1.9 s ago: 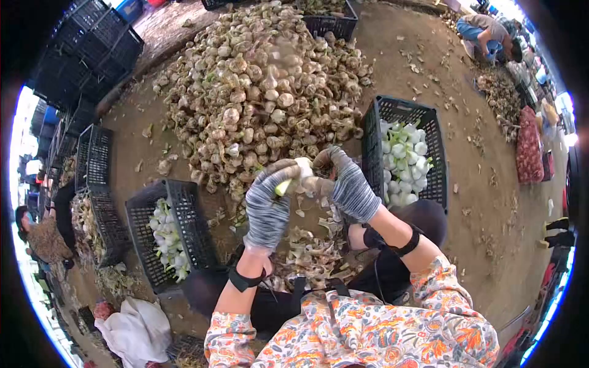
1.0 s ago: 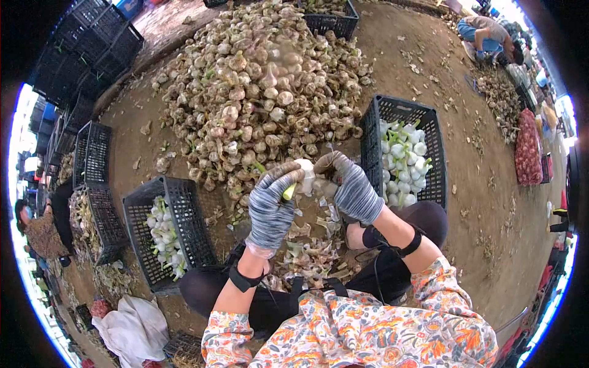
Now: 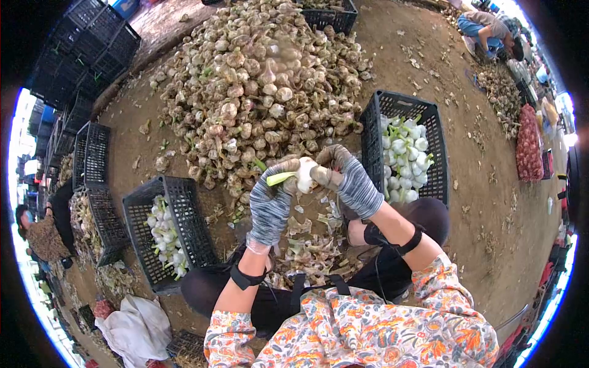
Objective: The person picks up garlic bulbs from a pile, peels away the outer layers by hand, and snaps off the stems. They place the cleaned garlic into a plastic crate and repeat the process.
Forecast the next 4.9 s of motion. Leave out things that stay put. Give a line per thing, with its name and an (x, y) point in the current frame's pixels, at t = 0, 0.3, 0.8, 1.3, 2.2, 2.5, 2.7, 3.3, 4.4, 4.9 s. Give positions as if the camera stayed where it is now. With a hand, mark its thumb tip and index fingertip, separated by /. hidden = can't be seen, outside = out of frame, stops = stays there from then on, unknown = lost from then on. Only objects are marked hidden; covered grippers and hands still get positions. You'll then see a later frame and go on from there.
white garlic bulb with pale green stem: (306, 173) (304, 172) (296, 166) (293, 170) (308, 177) (290, 171) (300, 178) (294, 175) (161, 226) hidden
left hand: (295, 180)/(291, 164) (294, 179)/(289, 163) (286, 175)/(278, 162) (279, 173)/(277, 161) (295, 180)/(299, 174) (276, 174)/(273, 162) (285, 177)/(284, 166) (280, 175)/(277, 164) (157, 224)/(160, 215) (225, 181)/(215, 179)
right hand: (318, 169)/(318, 161) (319, 173)/(318, 161) (320, 167)/(317, 163) (323, 173)/(326, 164) (319, 171)/(318, 162) (313, 179)/(316, 173) (309, 171)/(315, 165) (315, 182)/(319, 171) (280, 168)/(281, 166) (260, 164)/(263, 157)

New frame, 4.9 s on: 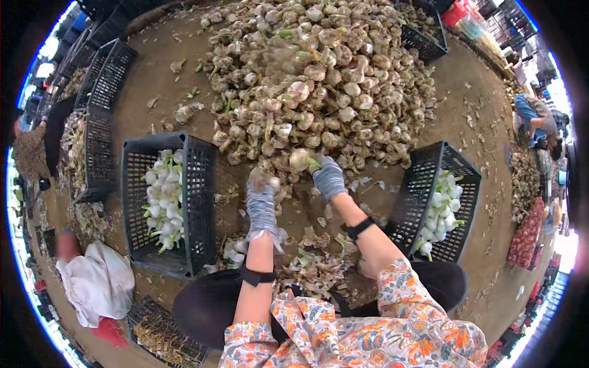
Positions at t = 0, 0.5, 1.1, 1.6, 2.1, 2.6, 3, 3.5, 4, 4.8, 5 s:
large garlic bulb with thick green stem: (300, 160) (369, 233) (363, 259) (380, 259) (381, 264) (373, 257) (371, 264) (368, 252) (354, 238) (459, 226) hidden
left hand: (278, 181)/(261, 169) (385, 256)/(363, 208) (361, 239)/(375, 246) (377, 255)/(371, 235) (381, 278)/(380, 259) (361, 255)/(364, 231) (365, 262)/(370, 238) (355, 249)/(358, 224) (337, 233)/(335, 227) (317, 224)/(311, 218) (290, 215)/(279, 210)
right hand: (313, 168)/(318, 161) (399, 229)/(387, 217) (395, 266)/(393, 250) (403, 256)/(396, 243) (409, 231)/(400, 230) (380, 272)/(379, 263) (386, 257)/(382, 243) (386, 289)/(380, 278) (376, 248)/(377, 239) (444, 238)/(435, 230) (421, 227)/(413, 231)

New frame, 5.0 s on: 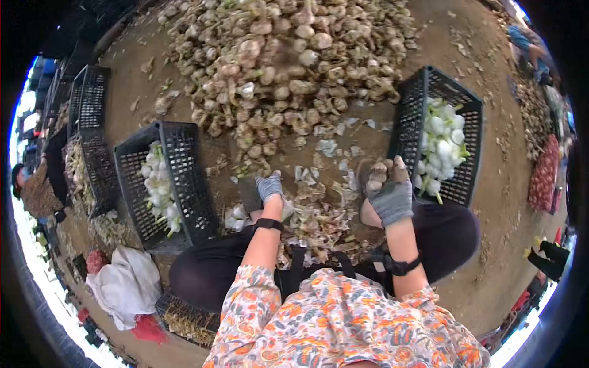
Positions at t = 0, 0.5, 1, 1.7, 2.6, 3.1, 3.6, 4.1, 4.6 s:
garlic bulb with short green stem: hidden hidden hidden (295, 165) (337, 198) (333, 190) (334, 189) (325, 178) (327, 177)
left hand: (275, 171)/(265, 169) (294, 137)/(292, 131) (319, 173)/(318, 162) (298, 165)/(300, 157) (348, 217)/(326, 181) (345, 220)/(332, 168) (340, 212)/(331, 167) (318, 183)/(323, 155) (338, 180)/(333, 157)
right hand: (405, 159)/(395, 164) (361, 158)/(349, 157) (341, 176)/(344, 174) (347, 171)/(349, 167) (355, 190)/(349, 173) (365, 191)/(358, 171) (361, 194)/(354, 174) (341, 193)/(339, 174) (338, 192)/(334, 187)

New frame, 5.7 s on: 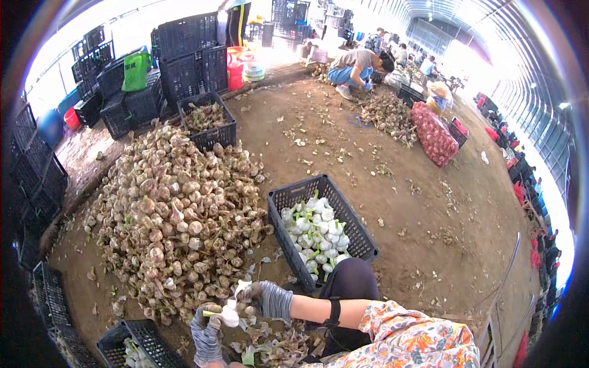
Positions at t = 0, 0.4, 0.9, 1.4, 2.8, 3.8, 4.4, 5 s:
garlic bulb with short green stem: (229, 316) (228, 311) (224, 316) (232, 316) (219, 308) (220, 306) (222, 318) (132, 367)
left hand: (218, 315)/(216, 309) (213, 310)/(214, 305) (208, 314)/(213, 308) (215, 315)/(231, 312) (207, 308)/(209, 307) (212, 309)/(207, 306) (207, 314)/(215, 311) (132, 363)/(131, 353)
right hand: (245, 293)/(237, 295) (235, 301)/(228, 295) (245, 319)/(238, 311) (237, 313)/(230, 300) (240, 315)/(236, 313) (235, 303)/(227, 293) (237, 316)/(241, 311) (246, 283)/(244, 282)

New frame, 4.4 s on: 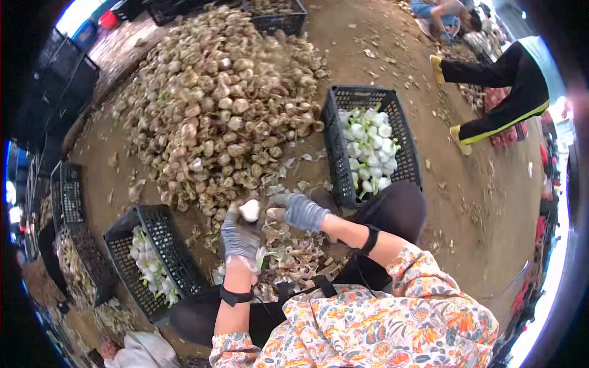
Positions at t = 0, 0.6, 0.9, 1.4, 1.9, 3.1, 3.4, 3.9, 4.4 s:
garlic bulb with short green stem: (249, 211) (130, 265) hidden hidden hidden hidden hidden hidden hidden
small garlic bulb with long stem: hidden hidden hidden (248, 188) (261, 195) (245, 182) (242, 184) (242, 193) (253, 183)
left hand: (233, 203)/(243, 202) (132, 259)/(134, 246) (199, 209)/(204, 203) (248, 199)/(231, 182) (273, 211)/(252, 187) (257, 196)/(244, 169) (221, 182)/(248, 168) (243, 185)/(245, 184) (251, 181)/(244, 171)
right hand: (268, 212)/(273, 206) (281, 177)/(278, 176) (267, 160)/(272, 155) (273, 171)/(271, 170) (309, 155)/(305, 153) (270, 174)/(265, 163) (267, 182)/(259, 168) (260, 189)/(256, 180) (270, 180)/(267, 173)

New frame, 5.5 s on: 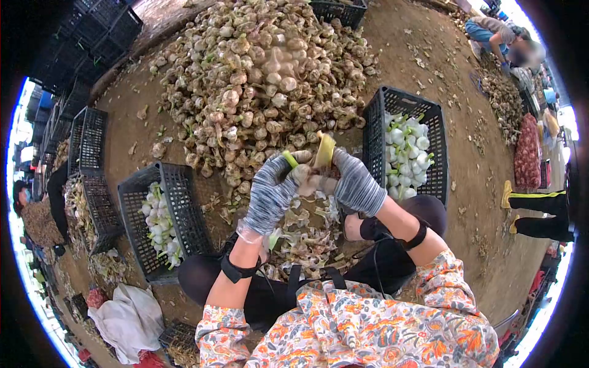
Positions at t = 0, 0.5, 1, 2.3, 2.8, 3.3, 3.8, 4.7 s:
small garlic bulb with long stem: (305, 178) (297, 173) (293, 166) hidden hidden hidden hidden hidden
brown-skinned garlic bulb with green stem: hidden hidden hidden (271, 134) (289, 179) (302, 189) (293, 191) (297, 185)
left hand: (304, 170)/(305, 157) (275, 166)/(284, 158) (271, 168)/(281, 163) (238, 165)/(226, 156) (308, 194)/(280, 163) (323, 210)/(295, 171) (275, 174)/(303, 192) (291, 183)/(280, 174)
right hand: (317, 175)/(323, 157) (336, 216)/(326, 210) (315, 176)/(315, 163) (276, 127)/(272, 130) (303, 175)/(303, 163) (322, 183)/(318, 172) (322, 192)/(315, 181) (322, 182)/(315, 176)

